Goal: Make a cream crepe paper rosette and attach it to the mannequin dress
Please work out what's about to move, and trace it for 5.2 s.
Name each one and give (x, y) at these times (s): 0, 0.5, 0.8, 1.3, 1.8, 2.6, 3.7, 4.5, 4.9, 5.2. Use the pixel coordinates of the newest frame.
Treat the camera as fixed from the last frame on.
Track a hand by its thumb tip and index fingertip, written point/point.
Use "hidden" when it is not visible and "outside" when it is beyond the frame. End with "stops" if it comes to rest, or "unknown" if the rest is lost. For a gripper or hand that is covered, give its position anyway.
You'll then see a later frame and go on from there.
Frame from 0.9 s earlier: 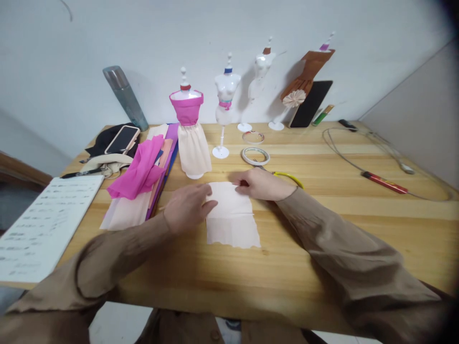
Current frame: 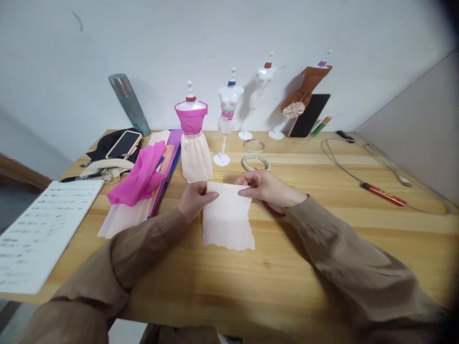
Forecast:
cream crepe paper piece: (228, 216) (229, 214) (229, 214) (225, 195) (227, 189) (227, 188) (219, 182) (219, 186) (222, 179) (228, 177)
left hand: (223, 194)/(219, 193) (223, 186)/(216, 194) (219, 185)/(213, 193) (207, 173)/(210, 180) (223, 189)/(220, 184) (221, 188)/(219, 187) (214, 190)/(215, 195) (215, 194)/(216, 193) (211, 187)/(207, 188) (224, 190)/(207, 178)
right hand: (237, 194)/(237, 190) (237, 188)/(243, 190) (238, 185)/(244, 187) (238, 187)/(236, 186) (237, 185)/(235, 183) (236, 184)/(237, 180) (234, 188)/(238, 183) (232, 183)/(233, 172) (235, 186)/(237, 169) (242, 180)/(246, 166)

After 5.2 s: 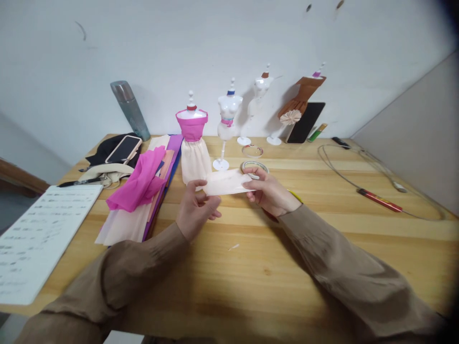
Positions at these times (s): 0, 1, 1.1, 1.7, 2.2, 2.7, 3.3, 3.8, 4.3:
cream crepe paper piece: (227, 183) (227, 197) (227, 198) (217, 206) (224, 207) (222, 212) (222, 214) (219, 205) (223, 202)
left hand: (224, 196)/(207, 183) (223, 199)/(215, 202) (223, 200)/(216, 202) (200, 223)/(205, 226) (217, 221)/(216, 223) (219, 221)/(215, 230) (220, 222)/(216, 230) (209, 206)/(210, 206) (215, 202)/(212, 206)
right hand: (241, 186)/(245, 172) (244, 201)/(242, 194) (242, 198)/(244, 198) (234, 213)/(234, 215) (234, 215)/(236, 215) (229, 214)/(231, 213) (229, 220)/(234, 218) (234, 204)/(235, 203) (235, 199)/(238, 201)

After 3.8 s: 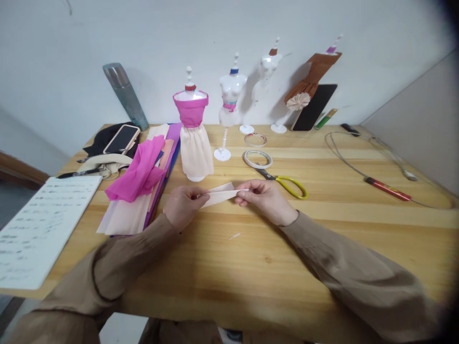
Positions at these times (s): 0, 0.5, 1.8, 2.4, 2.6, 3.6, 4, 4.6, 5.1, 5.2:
cream crepe paper piece: (220, 195) (224, 192) (222, 188) (224, 185) (224, 184) stops
left hand: (209, 196)/(211, 196) (216, 192)/(213, 196) (212, 191)/(203, 195) (213, 196)/(204, 189) (212, 196)/(204, 189) (206, 191)/(204, 189) (209, 191)/(202, 188) (209, 190)/(203, 189) (207, 191)/(204, 184) (205, 190)/(204, 184)
right hand: (235, 193)/(236, 193) (237, 189)/(239, 191) (239, 191)/(246, 190) (242, 189)/(246, 186) (242, 190)/(246, 186) (245, 191)/(244, 185) (242, 191)/(243, 185) stops

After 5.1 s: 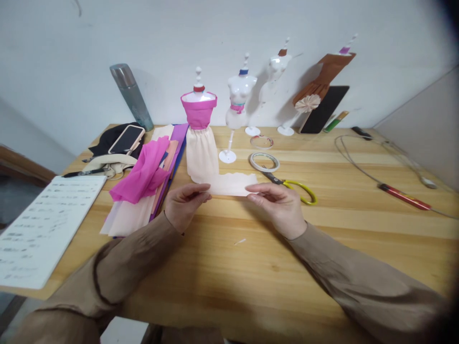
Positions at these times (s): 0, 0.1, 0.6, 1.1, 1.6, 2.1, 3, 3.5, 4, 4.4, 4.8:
cream crepe paper piece: (231, 184) (230, 185) (230, 184) (228, 188) (230, 187) (229, 188) (228, 188) (227, 191) (225, 191) (230, 178) (222, 201)
left hand: (213, 195)/(209, 187) (211, 193)/(209, 187) (207, 192)/(212, 191) (210, 194)/(208, 193) (213, 195)/(207, 193) (211, 195)/(207, 188) (207, 192)/(211, 193) (207, 193)/(209, 193) (207, 189)/(202, 181) (215, 194)/(210, 183) (210, 195)/(214, 177)
right hand: (247, 196)/(248, 189) (247, 197)/(247, 189) (248, 193)/(247, 190) (246, 193)/(247, 192) (245, 195)/(249, 192) (246, 195)/(247, 191) (248, 192)/(246, 191) (246, 193)/(248, 195) (247, 192)/(251, 194) (249, 191)/(252, 194) (242, 199)/(247, 203)

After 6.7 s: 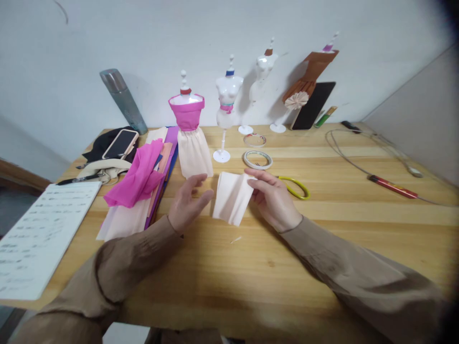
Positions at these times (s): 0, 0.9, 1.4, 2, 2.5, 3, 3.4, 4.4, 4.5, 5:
cream crepe paper piece: (233, 197) (224, 193) (228, 202) (230, 203) (224, 200) (221, 200) (221, 201) (224, 191) (224, 188) (217, 186)
left hand: (214, 190)/(210, 179) (213, 195)/(215, 196) (214, 191)/(210, 196) (208, 193)/(210, 190) (208, 191)/(207, 183) (204, 186)/(204, 188) (206, 189)/(205, 191) (208, 184)/(202, 188) (208, 185)/(201, 188) (200, 194)/(194, 196)
right hand: (246, 181)/(246, 172) (242, 189)/(239, 178) (243, 185)/(241, 185) (248, 189)/(249, 185) (241, 192)/(240, 182) (239, 192)/(238, 187) (241, 189)/(243, 193) (243, 182)/(246, 183) (244, 182)/(247, 183) (243, 190)/(247, 190)

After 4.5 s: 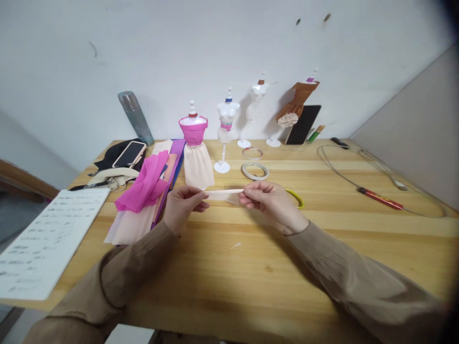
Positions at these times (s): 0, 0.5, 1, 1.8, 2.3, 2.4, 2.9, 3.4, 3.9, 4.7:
cream crepe paper piece: (224, 195) (219, 193) (221, 207) (223, 209) stops
left hand: (211, 192)/(204, 195) (203, 199)/(198, 201) (207, 212)/(200, 213) (209, 216)/(203, 216) (209, 217)/(203, 215) (208, 216)/(203, 214) (207, 214)/(202, 213) (211, 222)/(206, 212) (212, 223)/(209, 216) (212, 221)/(210, 217)
right hand: (242, 190)/(245, 191) (242, 197)/(245, 197) (241, 213)/(247, 214) (243, 217)/(250, 219) (244, 216)/(250, 217) (243, 216)/(249, 215) (243, 214)/(243, 211) stops

